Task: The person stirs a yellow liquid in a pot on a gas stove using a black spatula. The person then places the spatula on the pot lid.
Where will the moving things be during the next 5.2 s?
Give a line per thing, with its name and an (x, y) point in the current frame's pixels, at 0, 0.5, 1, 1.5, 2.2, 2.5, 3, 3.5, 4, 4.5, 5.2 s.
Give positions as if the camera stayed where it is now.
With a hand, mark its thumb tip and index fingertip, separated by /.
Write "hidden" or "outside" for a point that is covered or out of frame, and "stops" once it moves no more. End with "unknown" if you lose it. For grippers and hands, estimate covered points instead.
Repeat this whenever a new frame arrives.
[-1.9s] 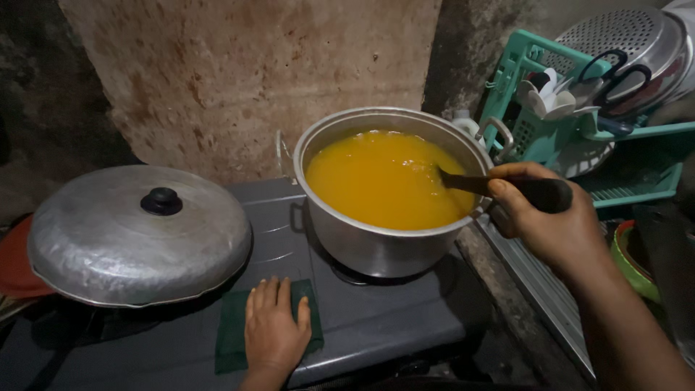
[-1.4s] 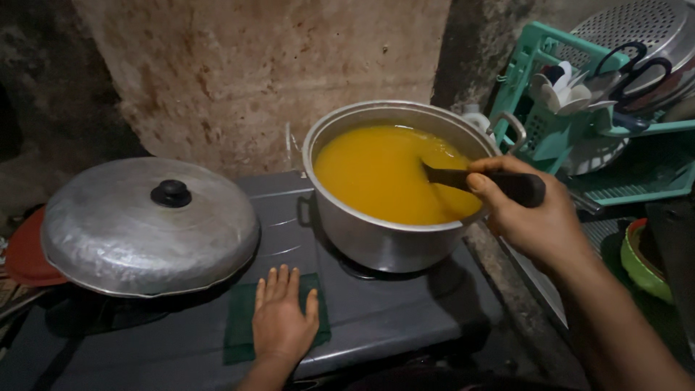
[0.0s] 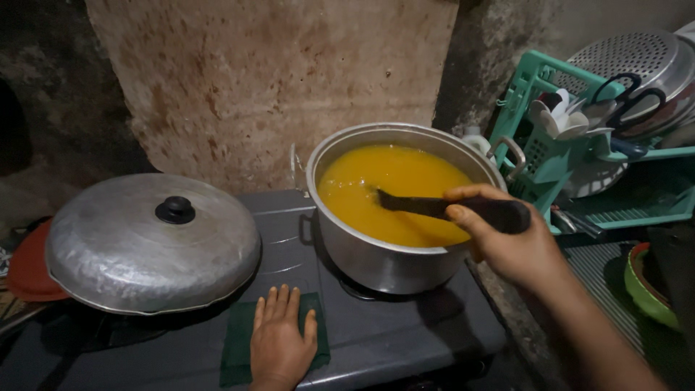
black spatula: (447, 209) (498, 201) (497, 208) (464, 218) (426, 228) (437, 224) (476, 212) (505, 206) (492, 209) (455, 211) (429, 224)
right hand: (451, 210)/(447, 199) (501, 204)/(498, 193) (498, 212)/(499, 205) (463, 222)/(455, 215) (428, 227)/(423, 226) (439, 224)/(441, 220) (475, 211)/(476, 205) (506, 208)/(505, 197) (490, 210)/(490, 206) (450, 208)/(450, 206) (434, 221)/(431, 217)

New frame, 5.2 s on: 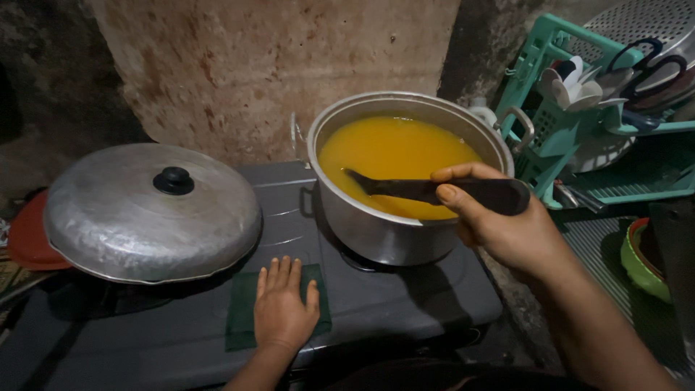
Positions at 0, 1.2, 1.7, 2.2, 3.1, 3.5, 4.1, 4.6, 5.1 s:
black spatula: (434, 191) (516, 179) (495, 182) (455, 189) (453, 185) (489, 178) (515, 176) (487, 176) (450, 185)
right hand: (440, 188)/(436, 185) (514, 178)/(511, 169) (491, 185)/(491, 180) (449, 188)/(447, 182) (456, 182)/(458, 178) (491, 176)/(486, 168) (516, 177)/(517, 167) (497, 164)/(492, 170) (459, 178)/(452, 177)

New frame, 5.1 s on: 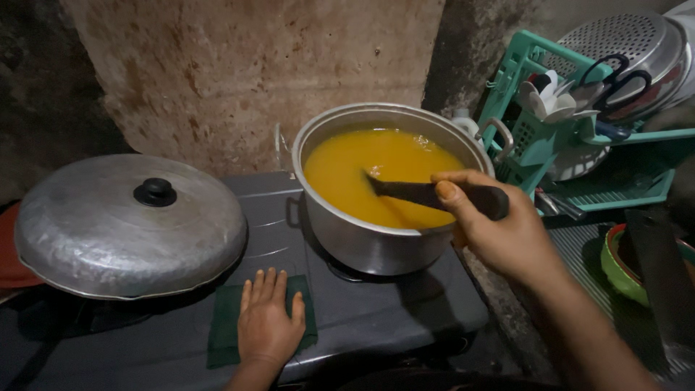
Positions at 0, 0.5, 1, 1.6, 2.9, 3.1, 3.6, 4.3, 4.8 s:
black spatula: (432, 194) (419, 202) (446, 192) (496, 180) (435, 206) (433, 192) (465, 205) (514, 183) (506, 178)
right hand: (440, 188)/(435, 186) (433, 207)/(429, 193) (456, 199)/(456, 184) (498, 183)/(501, 168) (447, 190)/(437, 198) (447, 200)/(440, 178) (476, 188)/(467, 184) (529, 164)/(531, 172) (513, 167)/(511, 167)

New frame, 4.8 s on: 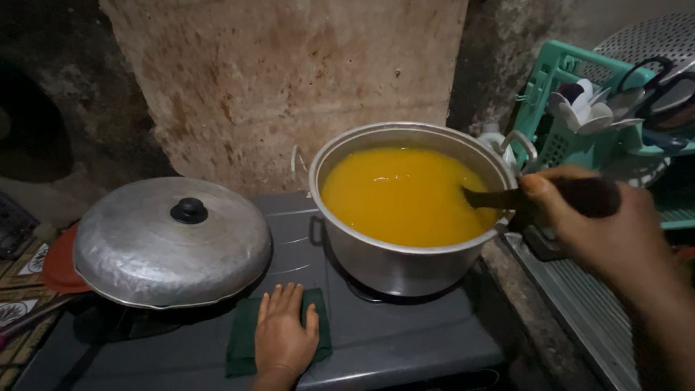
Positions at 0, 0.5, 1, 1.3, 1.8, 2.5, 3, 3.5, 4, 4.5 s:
black spatula: (528, 198) (498, 215) (451, 230) (463, 231) (501, 212) (502, 202) (459, 210) (455, 225) (475, 215) (506, 205)
left hand: (310, 306)/(297, 286) (311, 307)/(297, 286) (326, 315)/(303, 295) (322, 318)/(300, 298) stops
right hand: (532, 186)/(533, 185) (489, 195)/(491, 204) (453, 217)/(447, 225) (469, 213)/(459, 217) (508, 199)/(509, 203) (502, 198)/(502, 193) (457, 207)/(452, 202) (460, 207)/(454, 216) (482, 207)/(480, 203) (510, 200)/(512, 197)

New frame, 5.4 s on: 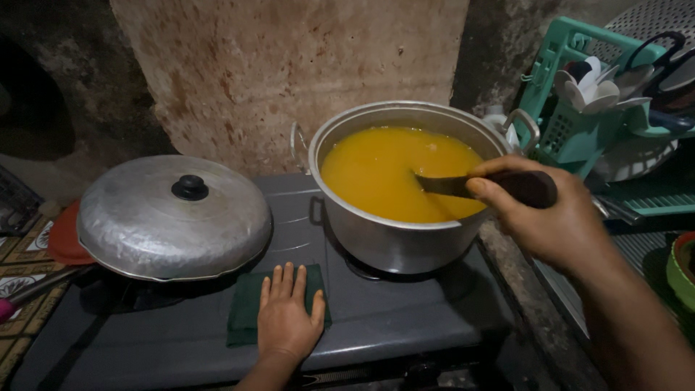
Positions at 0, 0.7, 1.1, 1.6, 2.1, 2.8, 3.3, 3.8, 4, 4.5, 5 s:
black spatula: (476, 187) (447, 203) (442, 194) (479, 180) (528, 177) (488, 192) (448, 201) (469, 192) (489, 187) (516, 176) (520, 172)
right hand: (474, 187)/(478, 182) (449, 191)/(446, 193) (450, 192)/(450, 188) (484, 179)/(485, 173) (527, 169)/(532, 163) (485, 189)/(487, 189) (449, 188)/(450, 195) (478, 181)/(474, 181) (495, 177)/(490, 177) (509, 167)/(509, 162) (518, 164)/(515, 166)

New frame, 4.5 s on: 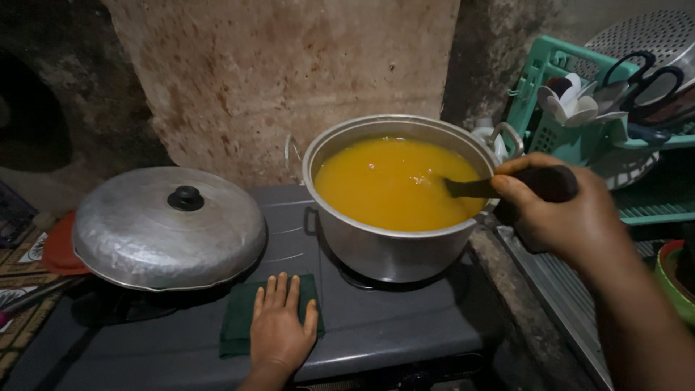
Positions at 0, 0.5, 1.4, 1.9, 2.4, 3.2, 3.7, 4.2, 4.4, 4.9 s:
black spatula: (501, 187) (505, 184) (448, 206) (473, 203) (492, 184) (450, 179) (406, 192) (406, 194) (408, 188) (469, 181)
right hand: (494, 179)/(494, 174) (502, 176)/(500, 177) (450, 190)/(448, 200) (477, 188)/(481, 194) (487, 175)/(489, 171) (439, 171)/(445, 171) (404, 177)/(406, 188) (406, 187)/(410, 186) (408, 184)/(414, 179) (469, 174)/(472, 169)

